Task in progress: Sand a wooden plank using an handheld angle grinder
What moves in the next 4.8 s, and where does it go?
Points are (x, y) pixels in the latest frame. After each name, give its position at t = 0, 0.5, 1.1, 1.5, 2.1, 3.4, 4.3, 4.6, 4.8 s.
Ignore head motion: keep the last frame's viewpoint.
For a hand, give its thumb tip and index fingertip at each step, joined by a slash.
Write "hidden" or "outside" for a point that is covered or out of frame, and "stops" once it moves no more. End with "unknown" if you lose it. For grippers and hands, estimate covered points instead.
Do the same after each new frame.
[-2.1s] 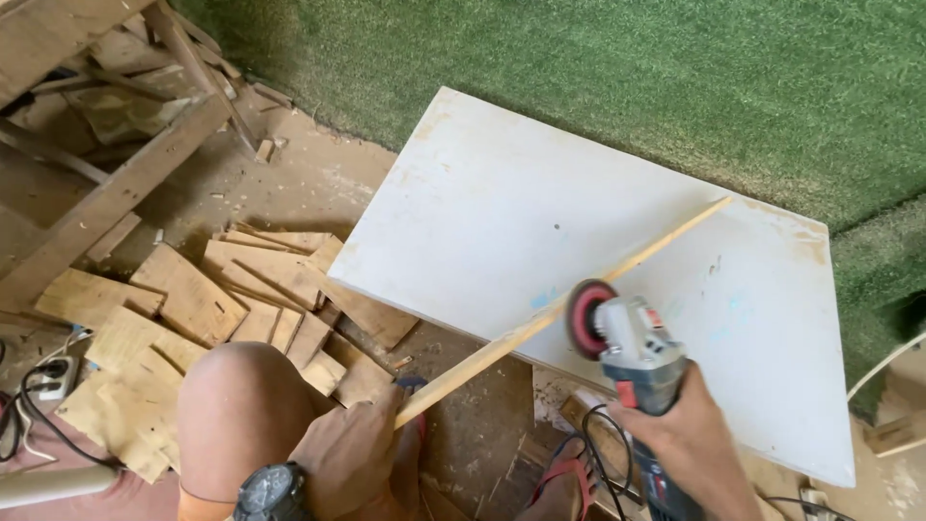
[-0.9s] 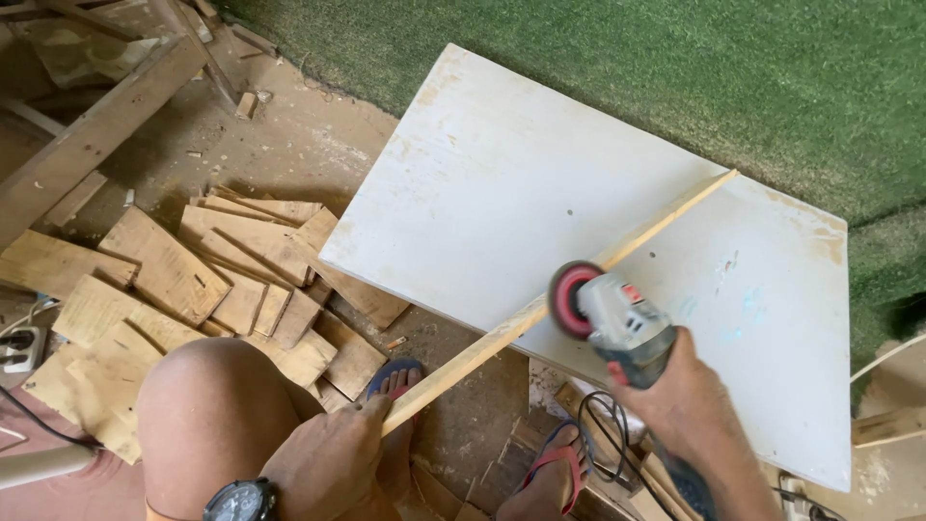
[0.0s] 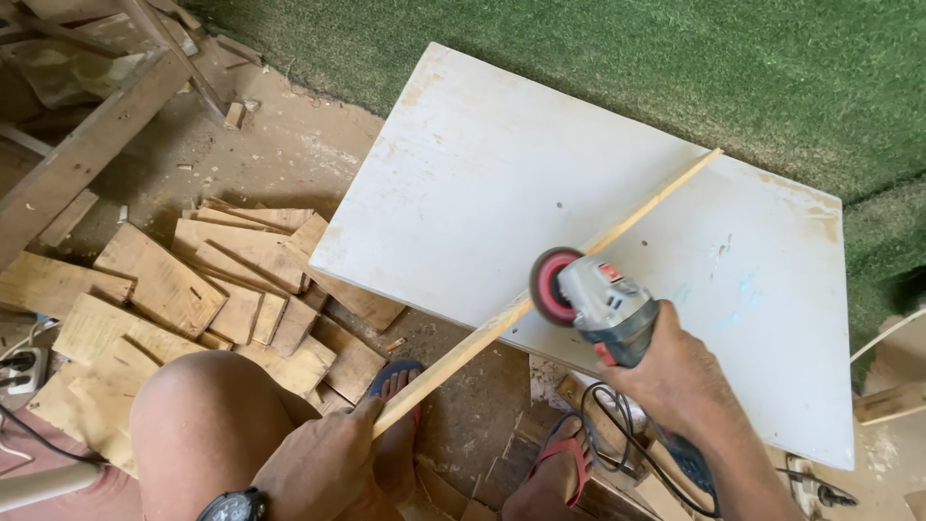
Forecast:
long narrow wooden plank: (518, 308) (518, 305) (514, 305) (508, 303) (442, 305) (482, 309) (458, 323) stops
angle grinder with red disc: (622, 327) (646, 311) (667, 293) (643, 301) (704, 308) (605, 324) (587, 330) (646, 289) (650, 277)
left hand: (365, 437)/(370, 425) (362, 437)/(368, 426) (367, 439)/(369, 415) (361, 438)/(352, 436) (328, 407)/(323, 402) (317, 444)/(328, 410) (250, 492)/(298, 441) stops
right hand: (597, 362)/(642, 324) (616, 347)/(663, 309) (635, 327)/(682, 293) (618, 340)/(661, 297) (662, 317)/(684, 256) (580, 363)/(630, 303) (566, 368)/(613, 322) (611, 320)/(664, 281) (620, 307)/(669, 274)

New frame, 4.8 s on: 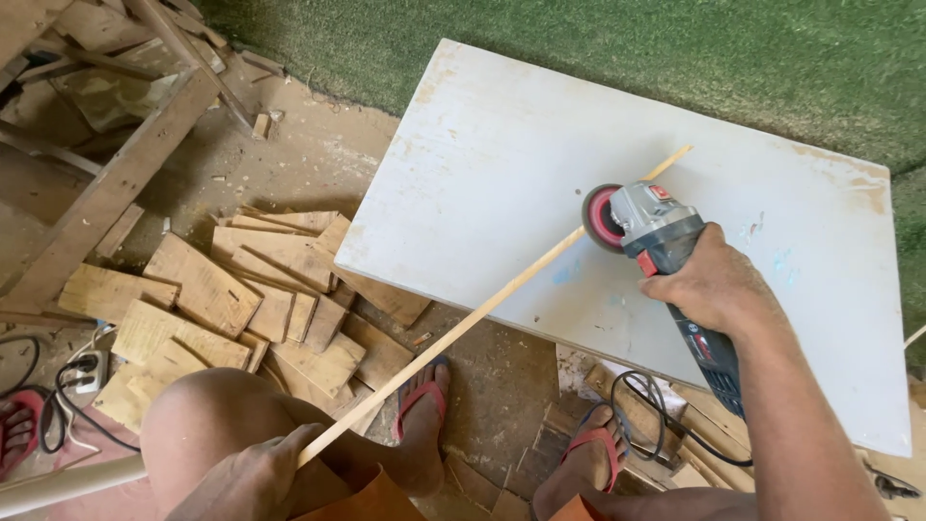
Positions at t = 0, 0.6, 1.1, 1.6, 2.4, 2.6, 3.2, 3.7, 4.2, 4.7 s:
long narrow wooden plank: (480, 313) (476, 316) (481, 308) (496, 287) (465, 303) (461, 290) (456, 292) (473, 325) (466, 347) (463, 341)
angle grinder with red disc: (673, 255) (582, 318) (671, 255) (529, 360) (663, 276) (709, 273) (770, 298) (641, 333) (632, 321) (653, 291)
left hand: (290, 476)/(329, 431) (285, 475)/(328, 420) (303, 491)/(338, 426) (335, 443)/(314, 447) (310, 451)/(322, 436) (360, 404)/(362, 359) (412, 355)/(411, 339) (365, 417)/(404, 367) (366, 477)/(400, 379) (368, 474)/(393, 381)
right hand: (642, 287)/(693, 251) (567, 359)/(610, 307) (638, 292)/(692, 254) (521, 410)/(555, 336) (627, 305)/(662, 265) (663, 286)/(682, 238) (716, 308)/(740, 285) (608, 375)/(653, 319) (597, 361)/(644, 306) (625, 331)/(669, 278)

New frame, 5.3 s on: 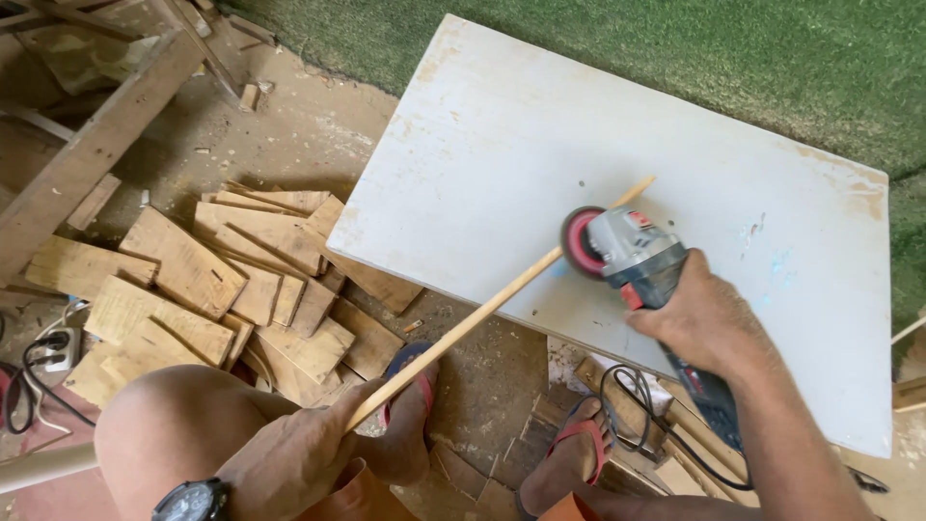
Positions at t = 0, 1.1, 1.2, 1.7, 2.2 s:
angle grinder with red disc: (654, 284) (663, 278) (639, 286) (657, 269) (599, 315)
left hand: (355, 447)/(385, 389) (355, 464)/(383, 379) (355, 460)/(385, 377) (356, 459)/(386, 374) (360, 459)/(361, 412)
right hand: (623, 319)/(672, 273) (626, 313)/(679, 269) (609, 332)/(656, 275) (623, 308)/(669, 261) (576, 361)/(626, 291)

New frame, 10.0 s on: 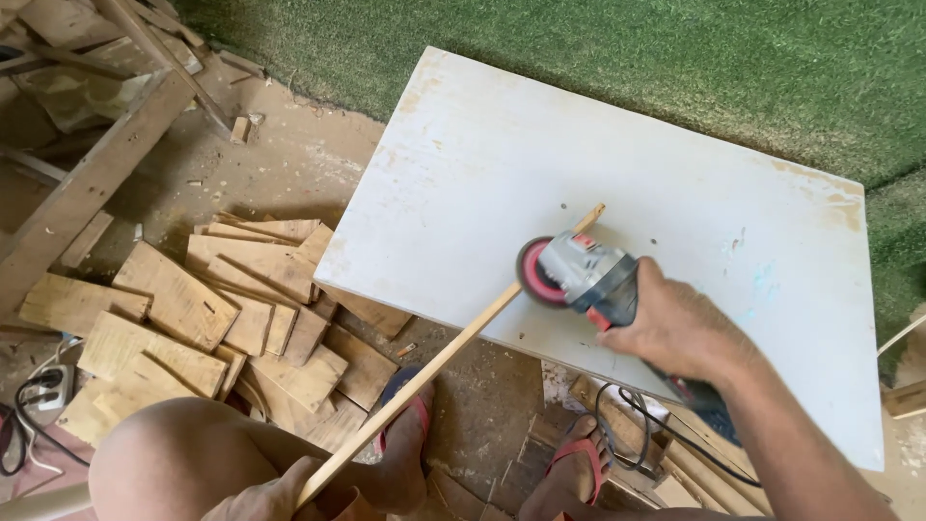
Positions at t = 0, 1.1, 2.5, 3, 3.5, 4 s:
long narrow wooden plank: (434, 365) (424, 374) (432, 361) (437, 337) (438, 372) (464, 358)
angle grinder with red disc: (613, 295) (664, 258) (667, 248) (747, 270) (795, 326) (674, 365)
left hand: (350, 490)/(329, 485) (349, 491)/(329, 479) (348, 485)/(330, 475) (343, 465)/(379, 460) (392, 456)/(396, 477) (426, 455)/(411, 456)
right hand: (594, 345)/(632, 277) (634, 287)/(679, 248) (637, 274)/(682, 238) (700, 274)/(715, 262) (742, 325)/(758, 314) (629, 397)/(663, 329)

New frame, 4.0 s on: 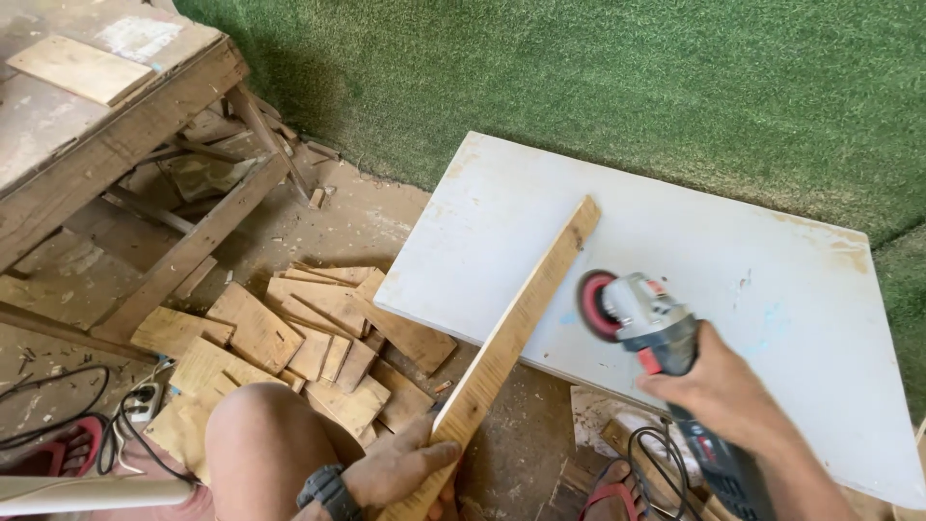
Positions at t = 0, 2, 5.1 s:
long narrow wooden plank: (493, 365) hidden (459, 314)
angle grinder with red disc: (671, 362) (663, 324) (759, 333)
right hand: (632, 386)/(662, 336) (626, 338)/(659, 311) (721, 324)/(734, 303)

